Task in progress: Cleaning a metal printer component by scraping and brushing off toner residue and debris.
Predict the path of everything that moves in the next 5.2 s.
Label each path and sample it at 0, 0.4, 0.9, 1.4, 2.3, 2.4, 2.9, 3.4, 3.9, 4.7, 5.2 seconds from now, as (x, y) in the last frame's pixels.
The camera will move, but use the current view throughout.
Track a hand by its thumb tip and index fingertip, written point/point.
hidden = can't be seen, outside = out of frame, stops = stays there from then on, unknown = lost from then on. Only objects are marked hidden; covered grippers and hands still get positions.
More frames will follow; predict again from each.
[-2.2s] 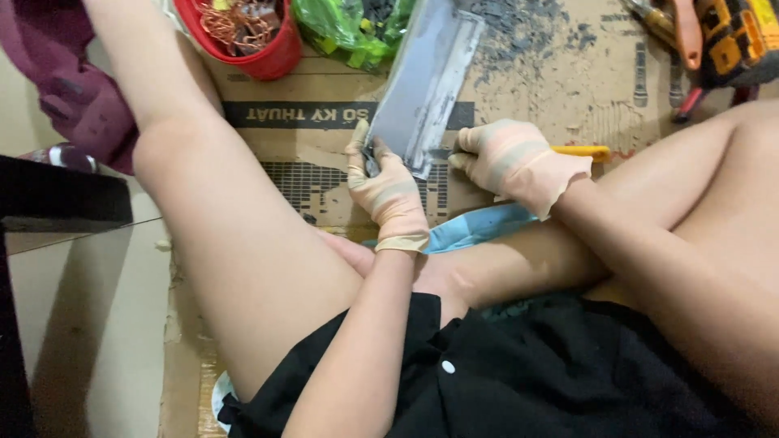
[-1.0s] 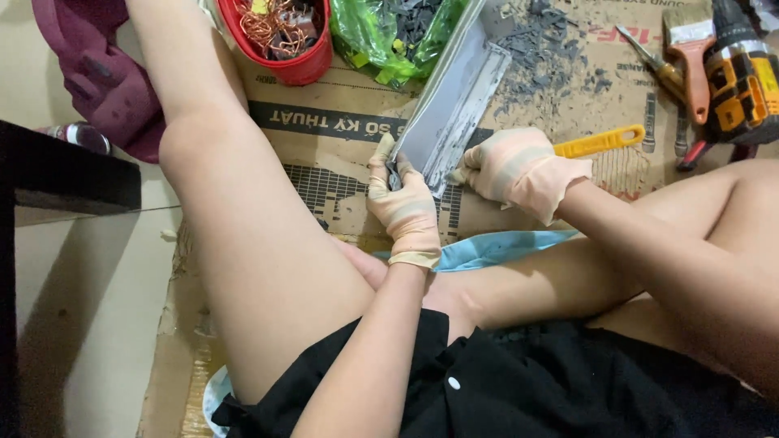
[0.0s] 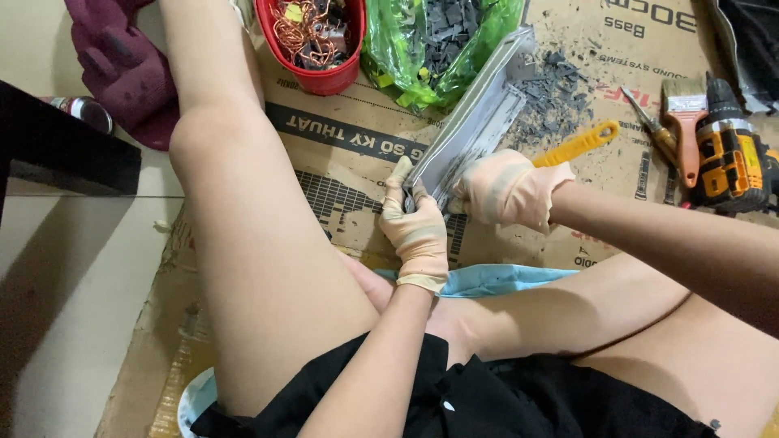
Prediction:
gray metal printer tray: (471, 119) (472, 119) (471, 120) (463, 116) (474, 119) (474, 113) (463, 127) (481, 124) (524, 110) outside (533, 6)
yellow-handled knife: (532, 165) (541, 195) (543, 225) (562, 217) (546, 238) (543, 240) (614, 209) (657, 227) (695, 255) stops
orange-handled paintbrush: (686, 124) (686, 124) (686, 124) (686, 124) (686, 124) (686, 124) (686, 124) (686, 124) outside (515, 123) (517, 110)
left hand: (412, 171)/(407, 149) (413, 171)/(407, 150) (412, 166)/(403, 148) (408, 168)/(400, 149) (413, 167)/(404, 148) (413, 170)/(407, 149) (409, 161)/(399, 145) (425, 137)/(411, 139) (484, 141)/(468, 134) (460, 57)/(447, 27) (461, 62)/(445, 34)
right hand: (460, 211)/(484, 202) (464, 213)/(468, 215) (459, 215)/(452, 208) (466, 204)/(466, 191) (459, 221)/(482, 231) (460, 213)/(473, 224) (508, 177)/(503, 165) (634, 154)/(646, 163) (707, 157)/(718, 161) (542, 182)/(543, 155) (531, 147)/(534, 118)

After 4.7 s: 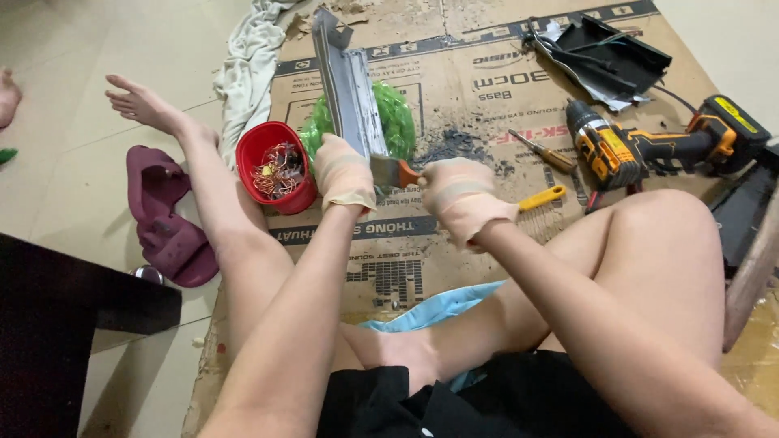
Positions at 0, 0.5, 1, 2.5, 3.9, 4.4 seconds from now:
gray metal printer tray: (351, 103) (366, 112) (409, 133) (291, 154) (301, 166) (306, 177)
orange-handled paintbrush: (402, 174) (394, 166) (435, 120) (392, 259) (400, 259) (461, 181)
left hand: (333, 151)/(328, 140) (337, 153)/(329, 143) (341, 162)/(332, 153) (294, 193)/(287, 190) (295, 208)/(289, 207) (297, 213)/(286, 214)
right hand: (429, 201)/(427, 185) (401, 182)/(404, 166) (439, 147)/(439, 127) (402, 238)/(400, 230) (416, 253)/(416, 244) (464, 194)/(460, 188)

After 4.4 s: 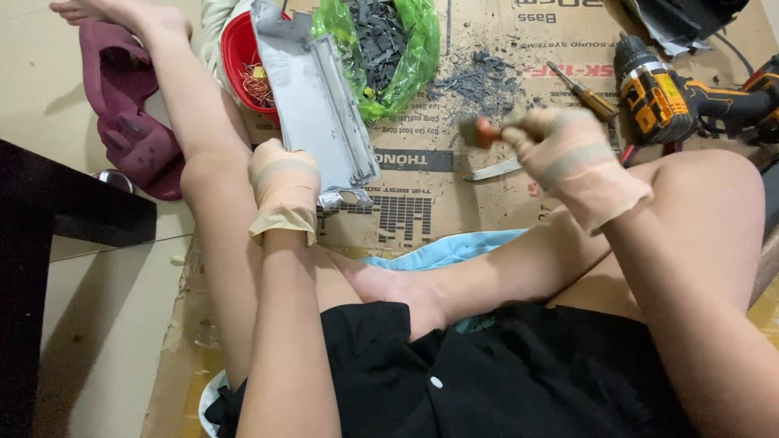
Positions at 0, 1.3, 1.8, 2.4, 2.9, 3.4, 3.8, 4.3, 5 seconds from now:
gray metal printer tray: (314, 107) (310, 111) (299, 126) (320, 113) (303, 102) (329, 100) (340, 110) (354, 108) (350, 112)
yellow-handled knife: (509, 167) (509, 167) (509, 167) (509, 167) (509, 167) (509, 167) (509, 167) (509, 167) (530, 136)
orange-handled paintbrush: (493, 133) (480, 174) (460, 158) (495, 136) (403, 141) (451, 200) (475, 176) (539, 144) (533, 137)
left hand: (301, 149)/(287, 148) (286, 156)/(278, 156) (285, 166)/(276, 164) (315, 181)/(310, 180) (306, 195)/(301, 193) (325, 202)/(322, 199) (339, 204)/(335, 201) (350, 211)/(347, 208) (358, 206)/(355, 204)
right hand: (502, 146)/(497, 139) (467, 167)/(469, 166) (450, 146)/(457, 147) (502, 118)/(503, 123) (405, 130)/(393, 144) (444, 186)/(456, 188) (463, 160)/(469, 169) (536, 141)/(543, 144) (530, 117)/(537, 121)

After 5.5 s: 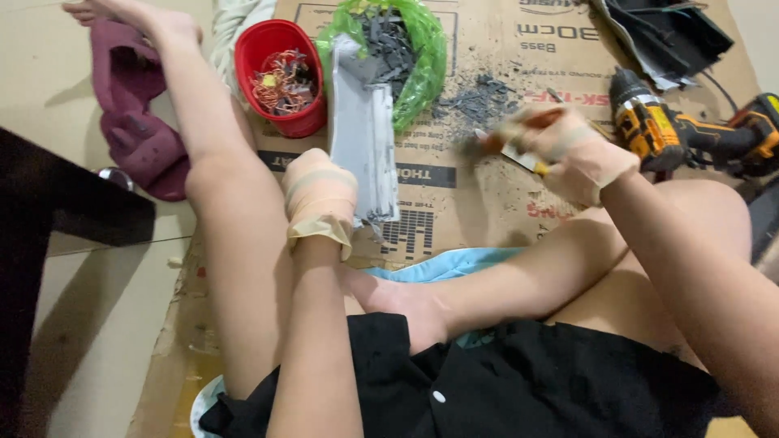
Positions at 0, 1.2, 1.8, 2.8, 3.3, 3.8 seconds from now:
gray metal printer tray: (363, 139) (255, 45) (206, 1) (294, 119) (312, 161) (334, 175)
orange-handled paintbrush: (502, 136) (498, 78) (499, 72) (519, 121) (572, 172) (508, 202)
left hand: (375, 172)/(370, 174) (159, 7)/outside outside (232, 94)/(235, 83) (241, 133)/(246, 138) (288, 152)/(289, 154)
right hand: (493, 138)/(495, 139) (469, 107)/(466, 110) (481, 113)/(473, 116) (481, 139)/(481, 146) (534, 171)/(526, 180) (468, 194)/(474, 193)

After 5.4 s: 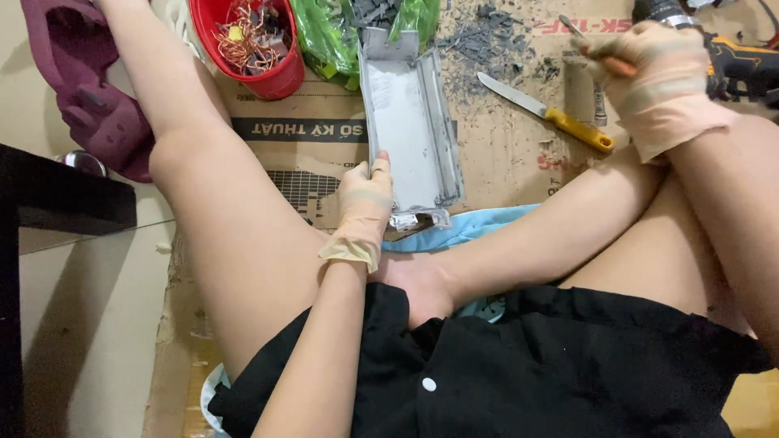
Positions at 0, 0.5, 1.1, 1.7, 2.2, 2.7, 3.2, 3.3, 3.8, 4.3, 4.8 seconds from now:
gray metal printer tray: (409, 131) (419, 142) (421, 145) (411, 144) (414, 149) (415, 153) (411, 154) (412, 156) (410, 156) stops
yellow-handled knife: (548, 113) (548, 113) (558, 113) (452, 179) (431, 196) (438, 214) (438, 204) (435, 204) (422, 158) (426, 171) (443, 230)
orange-handled paintbrush: (609, 63) (569, 102) (521, 95) stops
left hand: (380, 156)/(385, 181) (389, 164)/(393, 191) (364, 156)/(387, 196) (384, 171)/(375, 175) (386, 181)/(376, 182) (392, 183)/(381, 184) (390, 186)/(377, 185) (389, 185)/(377, 184) (385, 188)/(377, 185) stops
right hand: (603, 57)/(612, 51) (579, 125)/(600, 125) (564, 127)/(576, 123) (457, 186)/(455, 173) (438, 189)/(432, 202) (443, 203)/(440, 215) (441, 200)/(453, 209) (437, 198)/(452, 208) (421, 155)/(415, 168) (429, 161)/(425, 179) (448, 221)/(445, 236)

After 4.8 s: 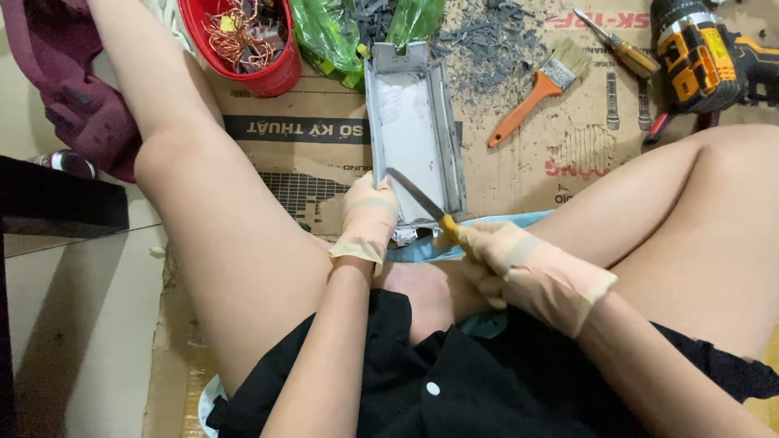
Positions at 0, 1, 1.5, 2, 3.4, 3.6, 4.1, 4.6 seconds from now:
gray metal printer tray: (411, 141) (407, 143) (413, 144) (417, 139) (423, 132) (419, 132) (402, 128) (403, 124)
yellow-handled knife: (446, 220) (425, 146) (439, 186) (445, 220) (490, 176) (522, 139) (544, 114) (540, 111)
left hand: (383, 177)/(381, 177) (381, 179)/(378, 178) (386, 179)/(385, 181) (388, 178)/(385, 177) (387, 167)/(377, 158) (385, 166)/(375, 164) (366, 158)/(364, 168) (330, 166)/(354, 196)
right hand: (455, 227)/(450, 243) (427, 157)/(423, 174) (440, 194)/(438, 212) (444, 224)/(443, 245) (504, 191)/(517, 182) (536, 165)/(547, 154) (548, 141)/(556, 134) (547, 133)/(559, 124)

